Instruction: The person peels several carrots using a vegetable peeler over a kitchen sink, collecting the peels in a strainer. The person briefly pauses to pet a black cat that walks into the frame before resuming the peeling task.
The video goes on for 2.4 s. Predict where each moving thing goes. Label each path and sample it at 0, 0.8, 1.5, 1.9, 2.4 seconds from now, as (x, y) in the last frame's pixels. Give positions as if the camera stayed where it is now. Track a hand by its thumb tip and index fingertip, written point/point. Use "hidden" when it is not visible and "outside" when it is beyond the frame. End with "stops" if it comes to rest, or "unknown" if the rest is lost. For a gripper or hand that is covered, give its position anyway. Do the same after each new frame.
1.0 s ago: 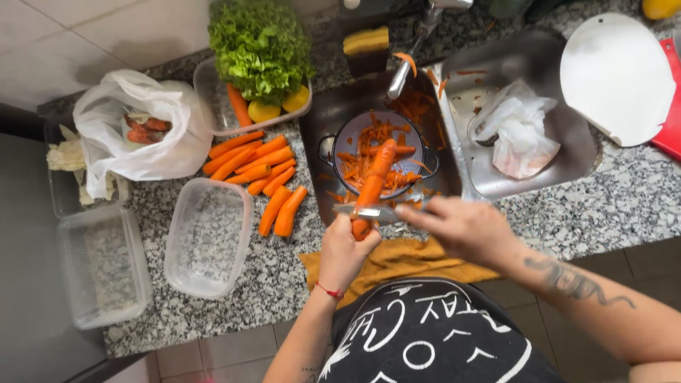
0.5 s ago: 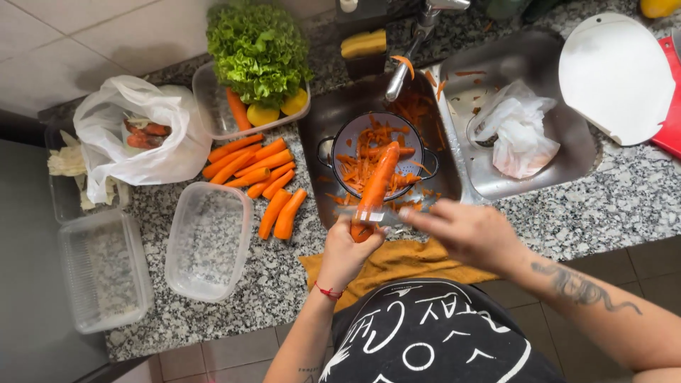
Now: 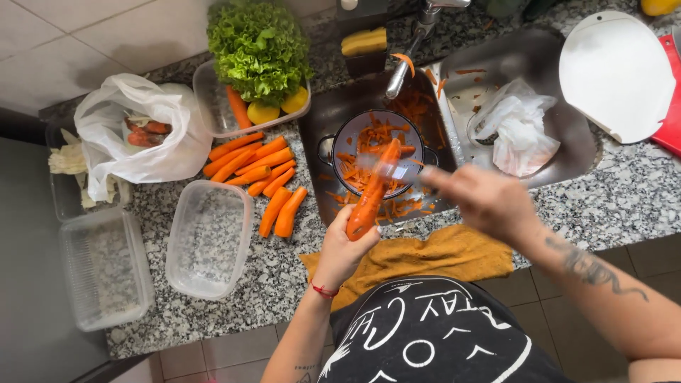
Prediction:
steel kitchen knife: (409, 170) (394, 202) (412, 164) (408, 173) (404, 190)
left hand: (379, 230)/(372, 213) (383, 227)/(372, 212) (383, 232)/(376, 218) (371, 216)/(377, 205) (384, 228)/(374, 210)
right hand: (456, 182)/(427, 171) (442, 215)/(408, 202) (469, 176)/(432, 164) (455, 184)/(426, 172) (459, 192)/(424, 181)

